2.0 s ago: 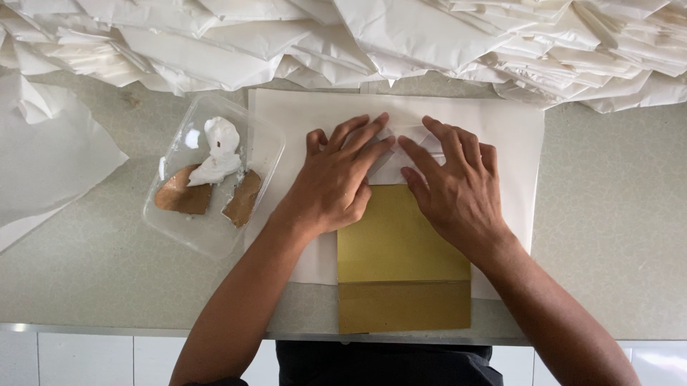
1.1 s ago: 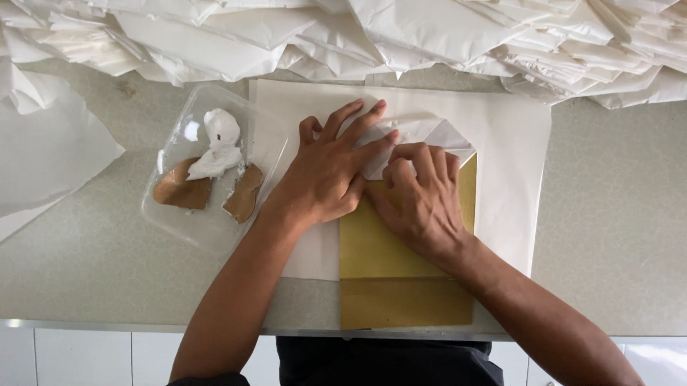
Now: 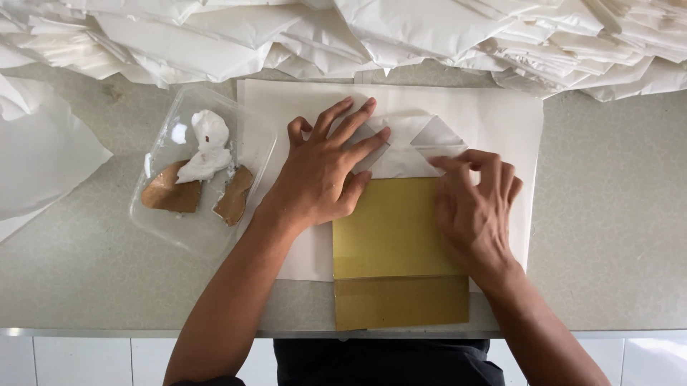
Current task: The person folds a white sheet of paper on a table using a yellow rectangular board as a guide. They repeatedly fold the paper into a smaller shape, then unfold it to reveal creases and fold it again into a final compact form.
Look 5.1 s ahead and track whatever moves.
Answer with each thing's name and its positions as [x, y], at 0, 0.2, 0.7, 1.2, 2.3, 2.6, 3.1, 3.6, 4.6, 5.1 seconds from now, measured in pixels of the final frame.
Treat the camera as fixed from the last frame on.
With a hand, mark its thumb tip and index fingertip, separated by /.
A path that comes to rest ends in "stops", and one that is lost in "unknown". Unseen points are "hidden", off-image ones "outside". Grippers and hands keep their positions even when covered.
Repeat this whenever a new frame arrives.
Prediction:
left hand: [365, 175]/[387, 136] [366, 175]/[387, 135] [364, 174]/[388, 137] [364, 175]/[387, 133] [345, 173]/[388, 132] [372, 188]/[390, 142] [391, 170]/[395, 145] [393, 167]/[404, 134] [388, 162]/[392, 152] [398, 171]/[397, 147]
right hand: [443, 184]/[435, 164] [419, 176]/[400, 145] [455, 198]/[438, 179] [406, 166]/[395, 137] [383, 198]/[376, 165] [402, 190]/[397, 157] [437, 138]/[414, 118] [436, 129]/[428, 113] [432, 124]/[426, 114] [432, 115]/[429, 116]

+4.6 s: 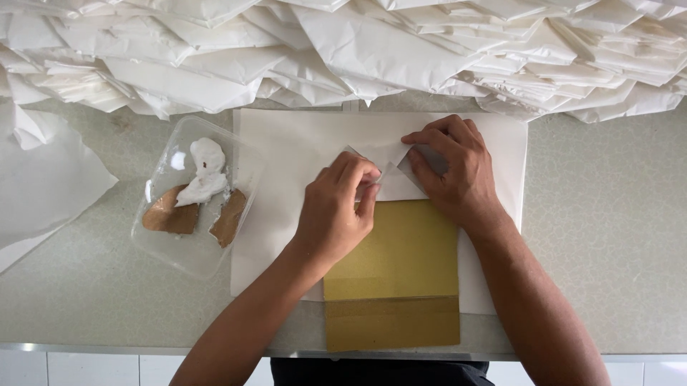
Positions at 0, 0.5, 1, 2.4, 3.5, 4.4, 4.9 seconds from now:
white folded paper bag: [394, 174] [393, 173] [394, 173] [396, 199] [400, 196] [392, 181] [389, 181]
left hand: [374, 186]/[376, 178] [383, 195]/[381, 173] [385, 200]/[389, 188] [373, 193]/[393, 170] [360, 195]/[391, 186] [362, 207]/[354, 211] [355, 201]/[361, 194]
right hand: [415, 150]/[409, 140] [415, 142]/[413, 142] [413, 154]/[407, 152] [417, 173]/[408, 173] [458, 157]/[428, 158] [416, 202]/[424, 204] [412, 187]/[424, 189]

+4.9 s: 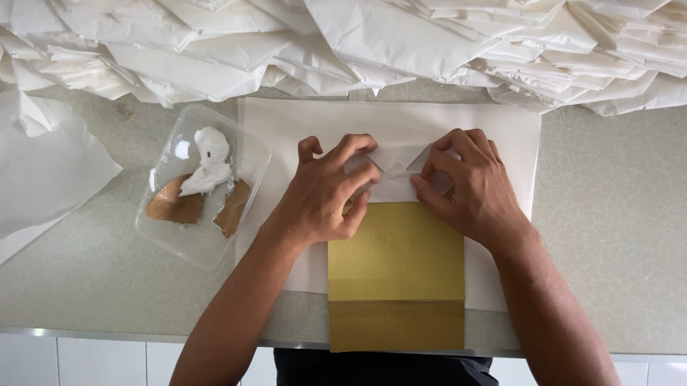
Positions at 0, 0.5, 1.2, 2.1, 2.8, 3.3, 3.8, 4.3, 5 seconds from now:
white folded paper bag: [396, 174] [398, 172] [406, 173] [398, 174] [379, 171] [385, 173] [396, 173] [401, 172] [395, 178]
left hand: [361, 194]/[367, 187] [355, 196]/[393, 171] [350, 199]/[396, 170] [351, 171]/[374, 145] [357, 173]/[370, 145] [356, 172]/[369, 145] [357, 173]/[370, 145] [357, 174]/[370, 144] [369, 197]/[377, 177]
right hand: [420, 181]/[431, 183] [421, 178]/[418, 172] [447, 227]/[430, 206] [415, 212]/[427, 200] [364, 193]/[388, 185] [369, 201]/[394, 195] [408, 199]/[438, 194] [428, 201]/[450, 198] [376, 214]/[387, 176]

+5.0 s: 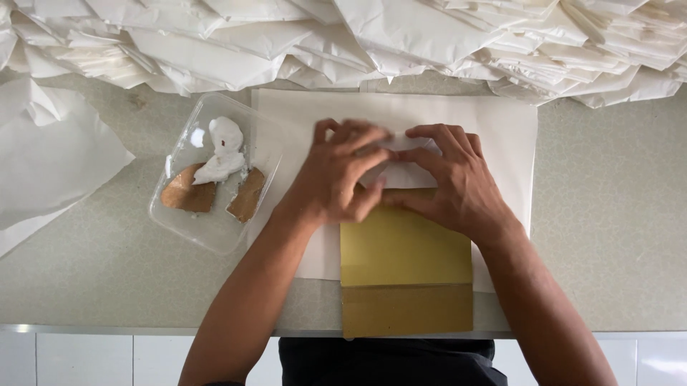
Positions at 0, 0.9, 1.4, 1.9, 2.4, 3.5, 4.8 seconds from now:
white folded paper bag: [406, 163] [407, 135] [434, 136] [421, 126] [418, 125] [386, 161] [387, 115]
yellow folding board: [406, 262] [404, 240] [441, 236] [427, 230] [424, 227] [409, 262] [498, 242]
left hand: [381, 182]/[388, 163] [385, 123]/[387, 134] [415, 123]/[413, 138] [407, 109]/[390, 132] [411, 109]/[373, 134] [364, 88]/[317, 105] [249, 32]/[264, 65]
right hand: [387, 198]/[398, 161] [422, 107]/[429, 123] [436, 100]/[449, 124] [432, 99]/[447, 115] [422, 103]/[432, 107] [429, 207]/[471, 226] [508, 161]/[475, 137]

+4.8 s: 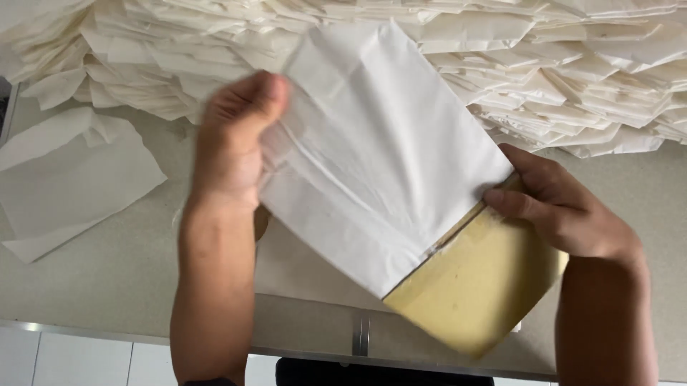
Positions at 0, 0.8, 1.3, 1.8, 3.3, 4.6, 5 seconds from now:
white folded paper bag: [381, 155] [384, 175] [380, 181] [377, 182] [376, 176] [370, 157] [347, 167]
yellow folding board: [483, 273] [472, 262] [479, 258] [476, 260] [485, 243] [518, 191] [516, 165]
left hand: [276, 90]/[285, 113] [339, 154]/[342, 140] [334, 155]/[334, 152] [334, 157]/[335, 147] [329, 152]/[323, 133] [309, 147]/[304, 129] [281, 186]/[268, 159]
right hand: [488, 200]/[461, 178] [467, 193]/[482, 183] [448, 198]/[467, 158] [433, 205]/[459, 152] [429, 210]/[430, 209] [447, 212]/[470, 218] [414, 253]/[441, 219]

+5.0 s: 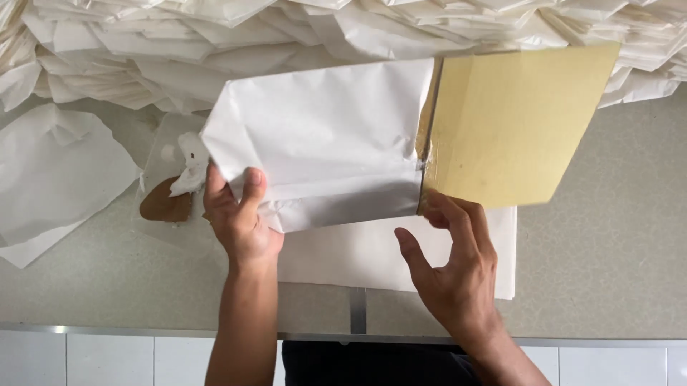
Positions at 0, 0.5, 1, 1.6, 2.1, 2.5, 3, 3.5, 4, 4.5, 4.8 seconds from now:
white folded paper bag: [325, 145] [335, 166] [337, 166] [331, 168] [329, 170] [341, 167] [345, 162] [347, 142] [346, 143] [348, 151] [345, 151]
yellow folding board: [510, 127] [519, 133] [507, 123] [498, 129] [494, 132] [508, 127] [512, 126] [530, 120] [526, 120] [525, 133] [520, 133]
left hand: [255, 172]/[238, 143] [270, 208]/[249, 178] [284, 210]/[264, 193] [282, 214]/[261, 197] [280, 212]/[257, 191] [288, 214]/[268, 194] [291, 203]/[271, 183] [282, 177]/[263, 167] [284, 176]/[271, 168] [278, 175]/[268, 164] [275, 175]/[265, 166]
right hand: [404, 232]/[430, 193] [413, 219]/[435, 194] [410, 213]/[432, 192] [411, 211]/[424, 196] [415, 210]/[421, 198] [431, 188]/[432, 189] [434, 182]/[437, 189] [430, 183]/[435, 186] [416, 181]/[424, 186] [420, 194]/[425, 199] [422, 198]/[422, 201]

